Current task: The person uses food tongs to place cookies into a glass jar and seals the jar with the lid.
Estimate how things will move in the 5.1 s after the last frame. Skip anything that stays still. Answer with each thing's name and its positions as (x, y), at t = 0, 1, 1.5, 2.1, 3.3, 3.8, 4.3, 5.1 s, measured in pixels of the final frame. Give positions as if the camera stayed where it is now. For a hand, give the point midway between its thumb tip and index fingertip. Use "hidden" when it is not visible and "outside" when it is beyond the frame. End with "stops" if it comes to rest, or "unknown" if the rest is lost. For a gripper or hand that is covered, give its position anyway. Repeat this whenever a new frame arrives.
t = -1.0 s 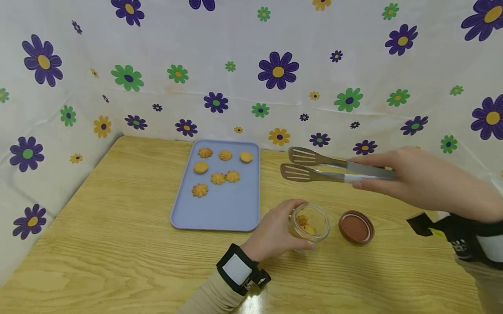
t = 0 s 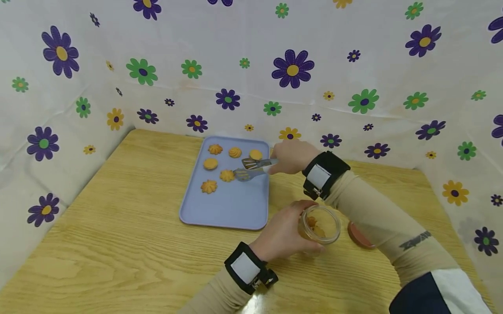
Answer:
metal tongs with grey handles: (260, 167) (303, 144) (372, 192) (372, 226) (295, 151) (274, 154) (274, 150) (363, 175)
flower-shaped cookie: (241, 174) (267, 145) (320, 185) (322, 219) hidden hidden hidden hidden
round cookie: (255, 154) (255, 154) (255, 154) (255, 154) (255, 154) (255, 154) (256, 149) (304, 161)
right hand: (264, 171) (303, 149) (372, 192) (370, 226) (296, 157) (276, 158) (276, 155) (363, 177)

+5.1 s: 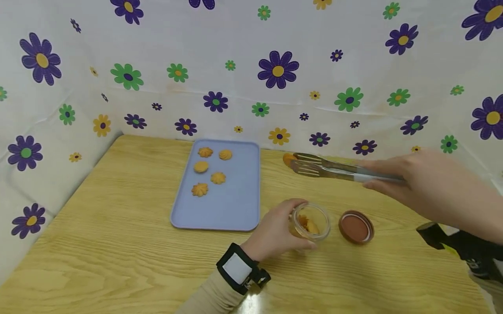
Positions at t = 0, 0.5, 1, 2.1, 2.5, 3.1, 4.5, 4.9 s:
metal tongs with grey handles: (347, 172) (376, 212) (362, 227) (282, 165) (243, 160) (235, 167) (301, 153) (362, 195)
round cookie: (290, 160) (314, 196) (306, 218) hidden hidden hidden hidden hidden
flower-shaped cookie: (219, 178) (219, 178) (219, 178) (219, 178) (219, 178) (215, 177) (247, 150) (303, 181)
right hand: (348, 174) (374, 213) (359, 229) (285, 168) (247, 160) (240, 168) (301, 156) (362, 198)

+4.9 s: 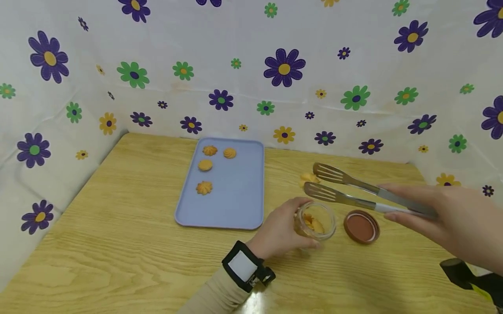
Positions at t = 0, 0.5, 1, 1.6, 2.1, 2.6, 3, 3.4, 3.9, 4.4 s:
metal tongs with grey handles: (369, 195) (372, 224) (371, 228) (368, 208) (247, 175) (220, 175) (218, 179) (218, 175) (242, 141) (331, 155)
flower-shaped cookie: (309, 181) (317, 212) (315, 215) hidden hidden hidden hidden hidden hidden hidden
flower-shaped cookie: (204, 188) (204, 188) (204, 188) (204, 188) (204, 188) (204, 188) (204, 188) (198, 181) (205, 144) (283, 152)
right hand: (369, 198) (370, 225) (369, 228) (362, 207) (249, 176) (226, 176) (222, 178) (222, 176) (246, 144) (333, 160)

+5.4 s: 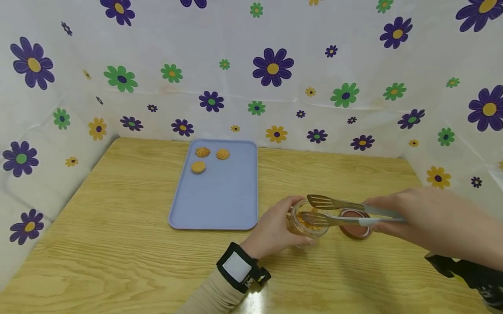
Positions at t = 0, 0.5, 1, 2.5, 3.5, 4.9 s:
metal tongs with grey handles: (354, 214) (354, 204) (310, 167) (217, 156) (369, 215) (361, 219)
round cookie: (198, 167) (198, 167) (198, 167) (190, 158) (314, 203) hidden
right hand: (351, 216) (352, 206) (308, 170) (220, 159) (366, 215) (359, 220)

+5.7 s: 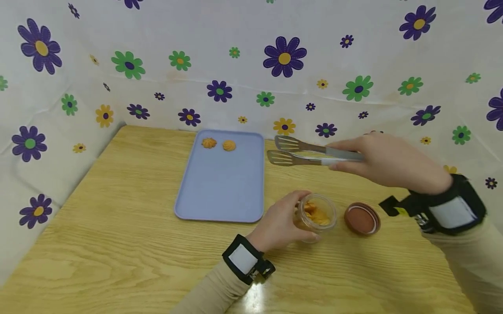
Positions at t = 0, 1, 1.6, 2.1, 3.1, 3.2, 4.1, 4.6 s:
metal tongs with grey handles: (317, 154) (245, 140) (272, 123) (370, 185) (376, 214) (372, 214) (364, 210) (356, 170)
round swirl cookie: (229, 145) (228, 143) (237, 123) (312, 176) (317, 209) stops
right hand: (317, 159) (246, 143) (275, 129) (368, 186) (373, 214) (370, 216) (358, 211) (353, 173)

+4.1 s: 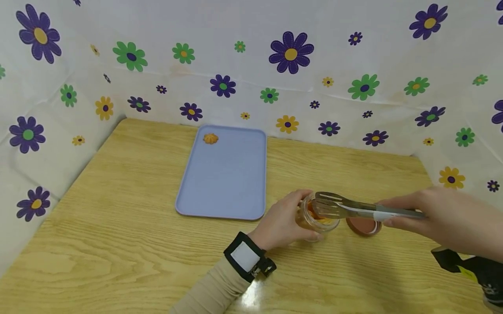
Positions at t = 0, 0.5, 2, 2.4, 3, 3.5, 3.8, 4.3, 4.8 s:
metal tongs with grey handles: (368, 210) (361, 169) (233, 133) (228, 138) (251, 136) (358, 167) (396, 207) (377, 213) (374, 212)
flower-shaped cookie: (211, 139) (211, 139) (213, 139) (211, 142) (224, 140) (297, 157) (329, 209) hidden hidden
right hand: (362, 212) (359, 173) (234, 137) (231, 142) (252, 140) (354, 172) (393, 209) (372, 216) (369, 209)

